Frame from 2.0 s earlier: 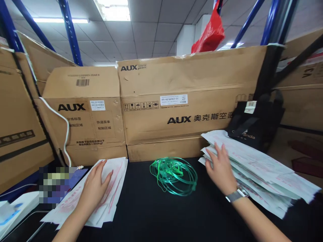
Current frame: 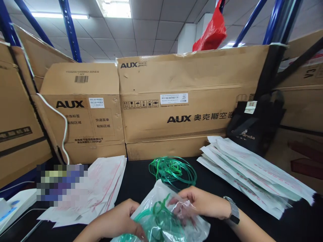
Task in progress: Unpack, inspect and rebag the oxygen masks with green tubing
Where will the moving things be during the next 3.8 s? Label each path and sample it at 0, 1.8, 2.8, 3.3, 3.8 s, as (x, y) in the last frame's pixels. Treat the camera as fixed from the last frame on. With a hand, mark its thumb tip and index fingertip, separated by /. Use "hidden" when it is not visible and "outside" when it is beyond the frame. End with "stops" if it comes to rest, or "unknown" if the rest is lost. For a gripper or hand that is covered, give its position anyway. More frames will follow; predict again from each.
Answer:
white and clear mask pouch: (163, 216) (89, 188) (85, 189) stops
oxygen mask with green tubing: (159, 222) (174, 168) stops
white and clear mask pouch: (255, 165) (255, 165) (255, 165) (255, 165) (250, 161)
left hand: outside/(147, 236) (74, 210)/(88, 196) (128, 179)/(127, 167) (138, 191)/(143, 179) (138, 191)/(144, 180)
right hand: (179, 213)/(170, 206) (185, 168)/(187, 167) (225, 156)/(236, 152) (231, 157)/(239, 157) (240, 152)/(235, 149)

